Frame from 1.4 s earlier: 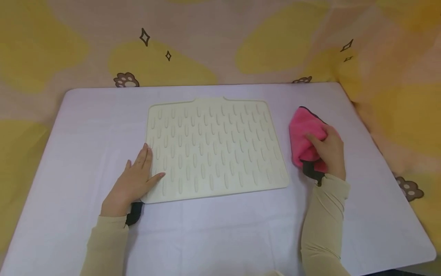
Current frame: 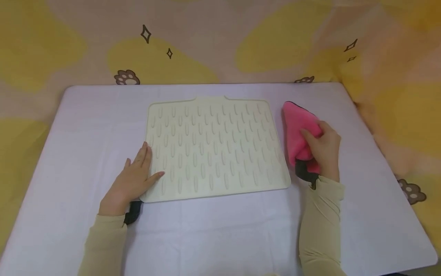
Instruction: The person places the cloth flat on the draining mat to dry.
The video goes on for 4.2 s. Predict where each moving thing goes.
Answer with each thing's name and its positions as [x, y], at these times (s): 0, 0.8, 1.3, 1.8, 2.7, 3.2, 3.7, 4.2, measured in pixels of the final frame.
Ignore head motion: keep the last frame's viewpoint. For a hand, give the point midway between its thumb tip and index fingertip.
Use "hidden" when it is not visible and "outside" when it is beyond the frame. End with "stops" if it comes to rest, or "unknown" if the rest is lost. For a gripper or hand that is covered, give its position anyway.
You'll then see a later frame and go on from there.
pink cloth with black trim: [303, 136] [298, 132] [294, 131] [293, 129] [285, 129] [282, 131] [272, 133] [266, 134]
right hand: [306, 126] [303, 123] [300, 123] [300, 123] [294, 123] [292, 124] [284, 124] [278, 125]

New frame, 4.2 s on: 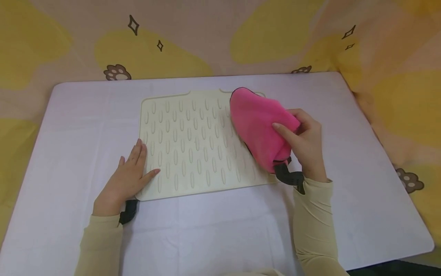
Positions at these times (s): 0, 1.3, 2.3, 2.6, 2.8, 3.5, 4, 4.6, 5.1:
pink cloth with black trim: [263, 128] [242, 130] [224, 126] [218, 125] [219, 134] [212, 145] stops
right hand: [275, 119] [255, 125] [236, 118] [231, 118] [229, 123] [215, 143] [213, 147] [213, 148] [215, 141]

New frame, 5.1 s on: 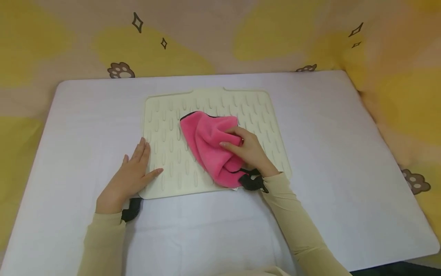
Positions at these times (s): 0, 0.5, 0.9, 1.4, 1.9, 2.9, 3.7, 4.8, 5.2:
pink cloth with black trim: [214, 146] [215, 147] [216, 149] [215, 147] [215, 147] [217, 145] [213, 139] stops
left hand: [151, 158] [157, 142] [179, 123] [178, 124] [177, 123] [181, 125] [171, 117] [165, 117] [171, 123]
right hand: [219, 140] [242, 121] [237, 122] [233, 129] [235, 129] [251, 110] [246, 121] [249, 119] [250, 117]

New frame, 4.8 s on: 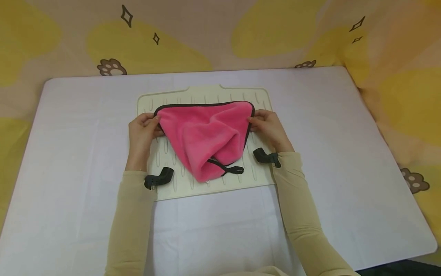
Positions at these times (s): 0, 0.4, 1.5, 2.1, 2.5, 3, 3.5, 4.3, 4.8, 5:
pink cloth with black trim: [206, 136] [207, 137] [205, 127] stops
left hand: [158, 116] [164, 122] [163, 118] [164, 131] [160, 128] [157, 127] [162, 141] [162, 146] [157, 144] [155, 143]
right hand: [246, 118] [247, 116] [246, 110] [245, 133] [249, 127] [255, 119] [246, 136] [243, 137] [253, 132] [253, 131]

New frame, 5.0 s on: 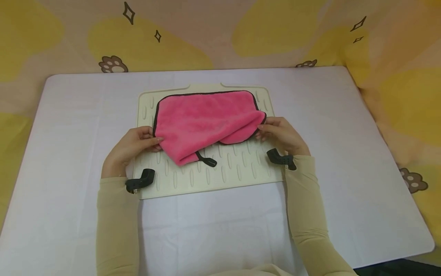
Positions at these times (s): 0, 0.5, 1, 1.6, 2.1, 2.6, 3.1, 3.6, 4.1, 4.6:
left hand: [157, 141] [161, 149] [159, 143] [157, 144] [163, 152] [166, 149] [158, 147] [170, 164] [172, 158] [165, 152]
right hand: [254, 129] [245, 141] [247, 138] [253, 137] [248, 145] [247, 146] [249, 145] stops

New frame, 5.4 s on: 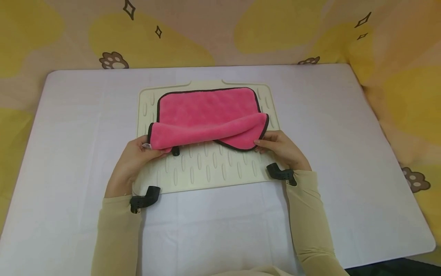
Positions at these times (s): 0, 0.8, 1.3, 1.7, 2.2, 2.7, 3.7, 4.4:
pink cloth with black trim: [209, 120] [208, 120] [209, 120] [209, 124] [211, 130] [211, 133] stops
left hand: [162, 146] [160, 143] [157, 143] [154, 155] [156, 165] [155, 174] [155, 181] [156, 175]
right hand: [252, 144] [251, 143] [252, 143] [260, 144] [267, 155] stops

